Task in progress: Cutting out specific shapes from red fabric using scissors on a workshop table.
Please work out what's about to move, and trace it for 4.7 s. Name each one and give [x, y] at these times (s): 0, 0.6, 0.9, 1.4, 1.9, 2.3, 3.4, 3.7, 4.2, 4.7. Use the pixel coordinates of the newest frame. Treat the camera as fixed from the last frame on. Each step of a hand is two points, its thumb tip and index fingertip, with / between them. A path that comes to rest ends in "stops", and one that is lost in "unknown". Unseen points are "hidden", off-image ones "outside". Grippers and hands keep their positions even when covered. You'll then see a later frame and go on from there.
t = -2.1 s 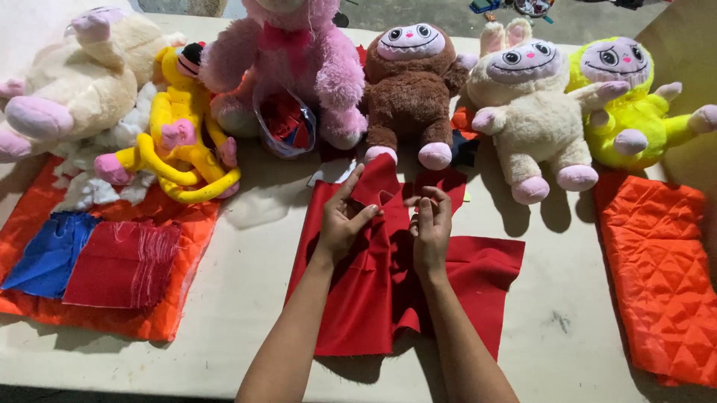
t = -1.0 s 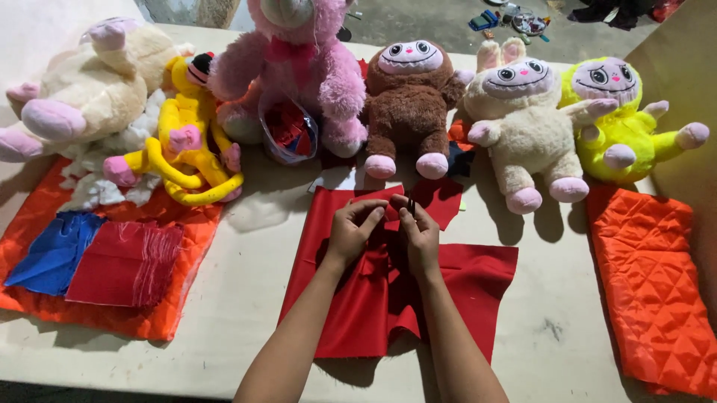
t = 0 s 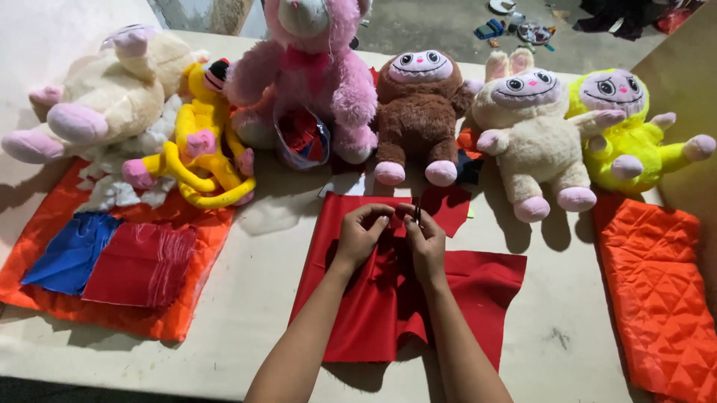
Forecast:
small black thread snips: [417, 214] [422, 216] [422, 214] [420, 214] [423, 214] [422, 213] [392, 222] stops
left hand: [386, 218]/[395, 208] [393, 219]/[400, 209] [388, 218]/[397, 204] [388, 218]/[395, 202] [389, 222]/[398, 206] [388, 221]/[396, 205] [378, 211]/[375, 185] [381, 214]/[380, 187] stops
right hand: [405, 213]/[400, 200] [410, 215]/[403, 201] [413, 218]/[404, 204] [410, 218]/[403, 204] [415, 216]/[406, 206] [413, 217]/[406, 203] [399, 223]/[387, 226] [402, 224]/[391, 218] [402, 226]/[394, 224] [402, 225]/[394, 225]

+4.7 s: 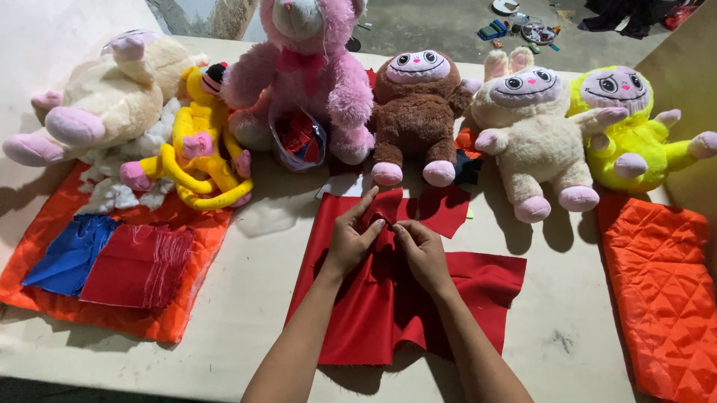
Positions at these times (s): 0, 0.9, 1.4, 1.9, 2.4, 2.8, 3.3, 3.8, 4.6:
small black thread snips: [391, 225] [391, 225] [392, 227] [393, 228] [393, 229] [394, 230] [393, 236] [393, 244] [419, 221]
left hand: [383, 221]/[376, 186] [382, 221]/[374, 182] [383, 224]/[376, 182] [388, 225]/[380, 185] [387, 227]/[381, 185] [387, 232]/[384, 190] [387, 246]/[392, 204] [387, 260]/[398, 218] [381, 235]/[377, 191]
right hand: [397, 226]/[389, 226] [398, 226]/[390, 224] [397, 226]/[389, 225] [399, 227]/[392, 227] [398, 227]/[391, 229] [396, 227]/[390, 236] [397, 233]/[399, 249] [394, 242]/[398, 255] [416, 235]/[406, 221]

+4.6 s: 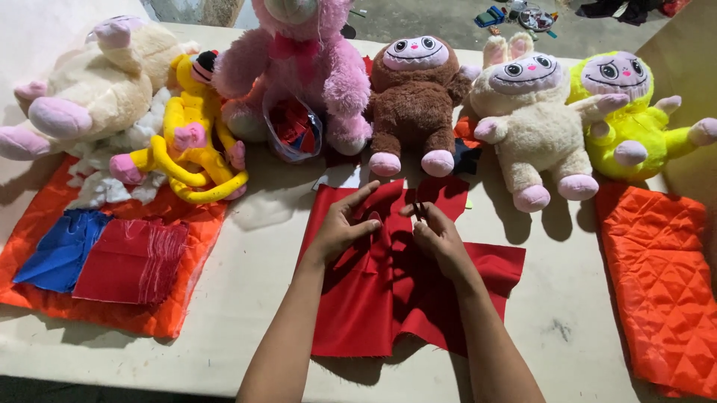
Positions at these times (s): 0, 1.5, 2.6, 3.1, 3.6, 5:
small black thread snips: [419, 212] [430, 213] [431, 213] [514, 205] [525, 208] [469, 209]
large red fabric sheet: [394, 280] [393, 281] [393, 280] [386, 280] [388, 285] [365, 288]
small red fabric cutout: hidden [391, 225] [391, 215] [470, 192] [485, 221] [496, 194]
left hand: [381, 226]/[376, 181] [401, 234]/[397, 223] [389, 202]/[387, 210] [441, 283]/[444, 238] [378, 317]/[383, 232] [427, 270]/[427, 238]
right hand: [416, 226]/[406, 212] [404, 222]/[403, 213] [406, 213]/[408, 211] [496, 193]/[500, 197] [495, 212]/[501, 211] [473, 216]/[481, 196]

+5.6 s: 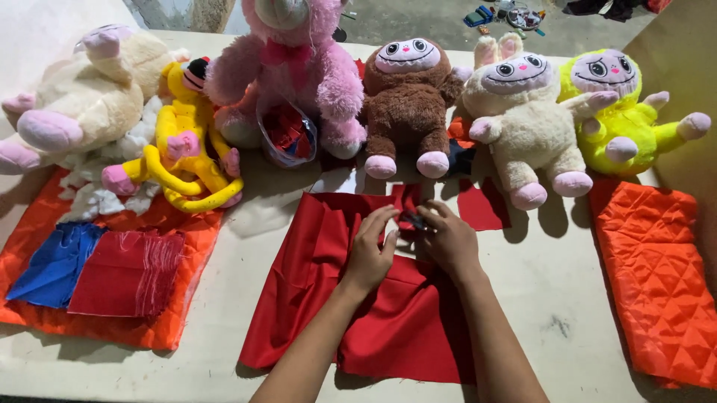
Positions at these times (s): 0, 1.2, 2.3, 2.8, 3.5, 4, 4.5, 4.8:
small black thread snips: [417, 222] [443, 202] [453, 211] [429, 208] [427, 213] [442, 211] [433, 213] [440, 210]
small red fabric piece with frayed edge: [408, 208] [390, 227] [383, 247] [388, 224] [383, 218] [393, 207] [386, 216] [392, 215]
left hand: [396, 233]/[400, 211] [374, 204]/[377, 226] [382, 213]/[390, 200] [351, 196]/[369, 180] [379, 215]/[372, 186] [347, 196]/[357, 180] [377, 214]/[360, 178] [342, 197]/[343, 178]
right hand: [426, 232]/[417, 209] [432, 201]/[416, 203] [428, 205]/[426, 204] [406, 216]/[409, 217] [403, 218]/[404, 218] [416, 213]/[417, 210] [409, 215]/[408, 211] [417, 212]/[413, 210]

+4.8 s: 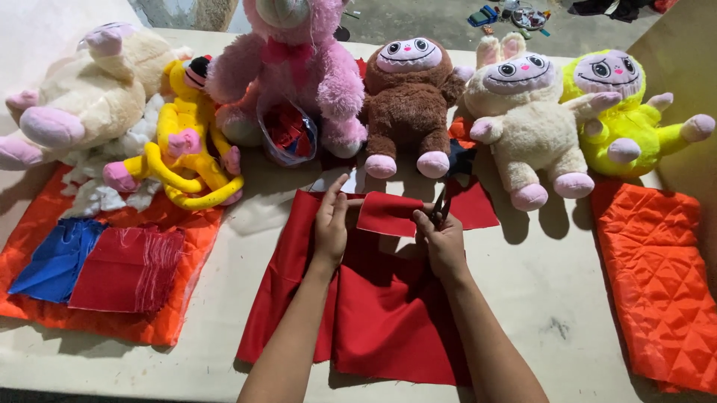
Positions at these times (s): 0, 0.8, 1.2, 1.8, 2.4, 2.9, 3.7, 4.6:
small black thread snips: [439, 210] [434, 213] [432, 209] [429, 209] [433, 213] [443, 211] [409, 221] [412, 218]
small red fabric piece with frayed edge: [390, 215] [384, 218] [388, 226] [378, 213] [376, 216] [373, 210] [368, 202] [375, 206]
left hand: [341, 196]/[343, 177] [337, 193]/[334, 173] [384, 229]/[371, 184] [381, 214]/[377, 190] [382, 217]/[374, 192] [380, 216]/[367, 184] [382, 217]/[361, 181] [389, 222]/[369, 183]
right hand: [416, 212]/[412, 210] [413, 217]/[409, 211] [412, 217]/[410, 214] [412, 215]/[408, 213] [412, 212]/[408, 216] [427, 204]/[418, 209] [414, 206]/[403, 232] [417, 205]/[411, 230]

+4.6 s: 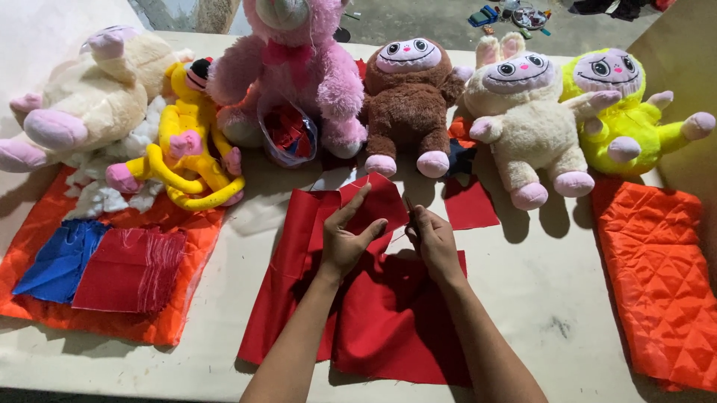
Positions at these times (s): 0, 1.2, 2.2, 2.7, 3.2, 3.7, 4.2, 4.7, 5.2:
small black thread snips: [412, 218] [417, 220] [419, 212] [439, 208] [407, 221] [410, 218] [410, 219] [413, 217] [422, 214]
left hand: [389, 222]/[369, 183] [393, 226]/[374, 186] [388, 220]/[364, 183] [378, 214]/[353, 178] [374, 213]/[349, 176] [377, 215]/[354, 177] [377, 216]/[355, 178] [367, 208]/[352, 177] [373, 216]/[369, 183]
right hand: [417, 205]/[411, 230] [420, 202]/[413, 231] [420, 204]/[407, 220] [429, 204]/[422, 219] [414, 206]/[403, 235] [417, 206]/[404, 229] [417, 206]/[407, 230] [426, 203]/[402, 221] [407, 213]/[408, 224]

